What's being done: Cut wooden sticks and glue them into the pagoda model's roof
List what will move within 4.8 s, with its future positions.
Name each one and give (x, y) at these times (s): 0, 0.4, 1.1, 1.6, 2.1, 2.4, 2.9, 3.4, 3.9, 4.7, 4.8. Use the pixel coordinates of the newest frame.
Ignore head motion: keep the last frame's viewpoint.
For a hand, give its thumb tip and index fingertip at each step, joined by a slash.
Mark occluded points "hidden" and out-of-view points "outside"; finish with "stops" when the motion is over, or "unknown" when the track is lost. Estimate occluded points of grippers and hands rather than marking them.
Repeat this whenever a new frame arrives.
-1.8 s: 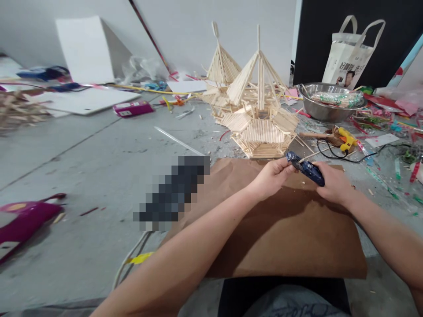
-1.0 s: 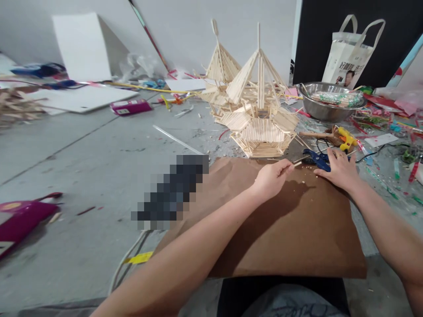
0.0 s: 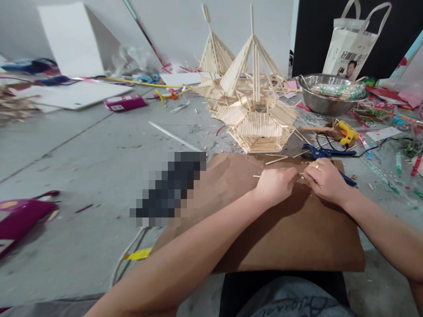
thin wooden stick: (299, 173) (300, 175) (300, 166) (303, 166) (286, 102) (271, 88) (264, 85) (261, 85) stops
left hand: (296, 176)/(292, 182) (296, 177)/(291, 182) (298, 170)/(301, 169) (299, 170)/(302, 168) (285, 117)/(285, 131) (276, 95)/(279, 110) (268, 92)/(271, 106) (268, 92)/(264, 108) (266, 97)/(261, 107) (263, 93)/(259, 109) (263, 92)/(259, 109)
right hand: (303, 175)/(307, 180) (303, 175)/(308, 183) (304, 170)/(309, 176) (312, 162)/(311, 165) (292, 83)/(297, 86) (277, 71)/(283, 69) (259, 76)/(266, 78) (256, 78)/(262, 78) (251, 73)/(261, 77) stops

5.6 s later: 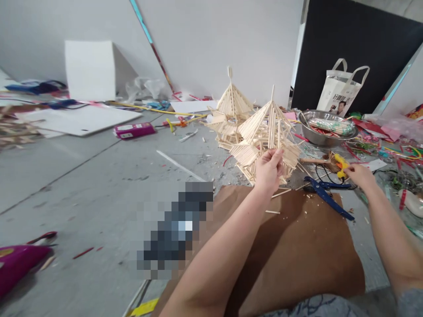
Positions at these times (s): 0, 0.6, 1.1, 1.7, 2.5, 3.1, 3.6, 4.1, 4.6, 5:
yellow hot glue gun: (341, 165) hidden hidden (346, 132) (309, 142) (308, 142) (308, 142) (312, 140) (313, 125) (311, 124)
thin wooden stick: (279, 137) (285, 142) (286, 139) (305, 143) (308, 145) (308, 145) (307, 144) (306, 144) (295, 139) (292, 139)
left hand: (284, 148)/(280, 156) (288, 153)/(283, 159) (289, 152)/(284, 159) (303, 160)/(302, 164) (307, 162)/(307, 166) (306, 162)/(305, 165) (306, 161)/(306, 166) (303, 161)/(303, 165) (296, 156)/(296, 161) (294, 156)/(295, 160)

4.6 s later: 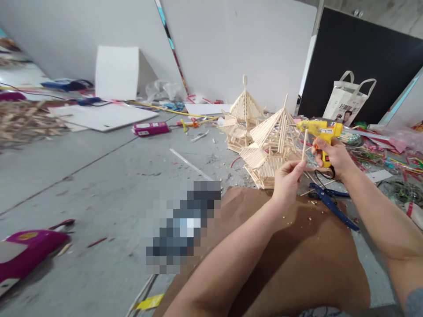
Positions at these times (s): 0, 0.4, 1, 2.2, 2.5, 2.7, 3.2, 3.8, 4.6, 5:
yellow hot glue gun: (322, 133) (320, 132) (320, 132) (321, 133) (330, 140) (346, 147) (347, 177) hidden hidden hidden
thin wooden stick: (305, 145) (302, 145) (302, 146) (302, 146) (300, 144) (297, 144) (289, 141) (286, 140) stops
left hand: (305, 162)/(304, 166) (304, 161)/(303, 165) (304, 161)/(303, 165) (304, 161)/(303, 165) (303, 160)/(301, 164) (300, 158)/(297, 165) (294, 153)/(289, 160) (291, 150)/(285, 159) stops
right hand: (316, 139)/(316, 149) (312, 139)/(314, 149) (311, 142)/(315, 154) (312, 142)/(316, 153) (327, 147)/(323, 154) (343, 147)/(338, 154) (349, 168)/(356, 178) (288, 128)/(293, 135) (285, 133)/(289, 133) (283, 133)/(288, 134)

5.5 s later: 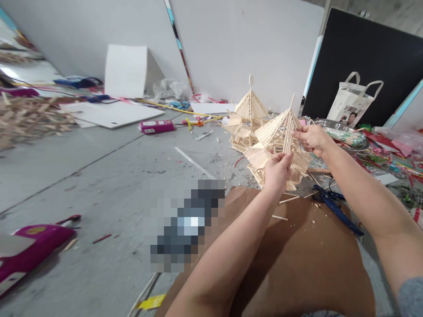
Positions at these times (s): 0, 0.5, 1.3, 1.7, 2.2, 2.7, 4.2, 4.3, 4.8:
left hand: (293, 151)/(287, 162) (293, 151)/(288, 162) (293, 151)/(287, 163) (293, 151)/(287, 163) (293, 151)/(287, 163) (292, 151)/(287, 162) (300, 159)/(295, 159) (303, 162)/(299, 163) (325, 213)/(326, 217)
right hand: (288, 133)/(294, 135) (288, 133)/(295, 135) (290, 127)/(296, 128) (289, 126)/(295, 131) (294, 140)/(294, 139) (294, 141)/(295, 143) (311, 134)/(311, 137) (324, 142)/(323, 142) (333, 178)/(331, 179)

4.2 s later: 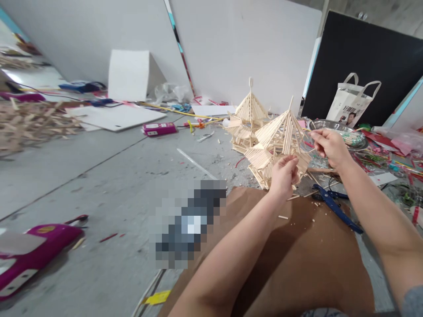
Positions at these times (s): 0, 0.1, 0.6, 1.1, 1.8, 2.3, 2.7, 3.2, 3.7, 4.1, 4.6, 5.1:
thin wooden stick: (291, 198) (291, 198) (291, 198) (291, 198) (290, 199) (294, 197) (298, 152) (294, 146) stops
left hand: (299, 159)/(294, 159) (302, 161)/(298, 162) (324, 211)/(326, 215) (281, 204)/(282, 204) (285, 202)/(282, 202) (290, 181)/(288, 188) (299, 159)/(297, 167) (296, 152)/(292, 161) (300, 155)/(294, 160) (298, 153)/(293, 162) stops
right hand: (309, 134)/(310, 137) (322, 141)/(321, 141) (332, 177)/(330, 178) (326, 187)/(324, 193) (300, 197)/(296, 197) (320, 174)/(321, 166) (298, 138)/(303, 134) (292, 140)/(298, 131) (290, 138)/(299, 131) stops

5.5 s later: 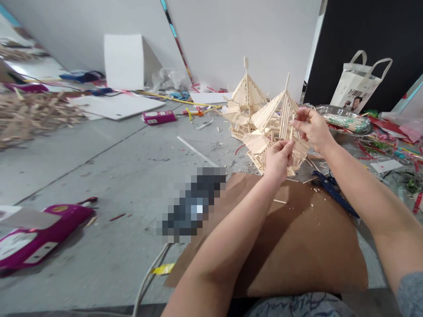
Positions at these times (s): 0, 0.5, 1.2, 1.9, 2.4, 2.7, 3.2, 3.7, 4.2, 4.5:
thin wooden stick: (292, 129) (316, 146) (285, 199) stops
short wooden stick: (280, 202) (280, 202) hidden hidden (283, 180) (293, 180) (295, 180) (307, 152) (293, 133) (291, 130)
thin wooden stick: hidden hidden hidden hidden hidden hidden (308, 181) (301, 194) stops
left hand: (295, 139)/(291, 149) (310, 156)/(306, 163) (277, 199)/(276, 203) (268, 200)/(270, 200) (273, 189)/(274, 192) (293, 182)/(291, 186) (299, 175)/(296, 181) (312, 157)/(307, 168) (296, 140)/(299, 151) (295, 136)/(296, 147)
right hand: (289, 121)/(298, 115) (307, 177)/(308, 186) (302, 186)/(299, 188) (293, 185)/(293, 187) (299, 182)/(298, 183) (298, 187)/(303, 193) (302, 175)/(297, 181) (306, 148)/(306, 151) (292, 119)/(299, 112) (289, 122)/(295, 112)

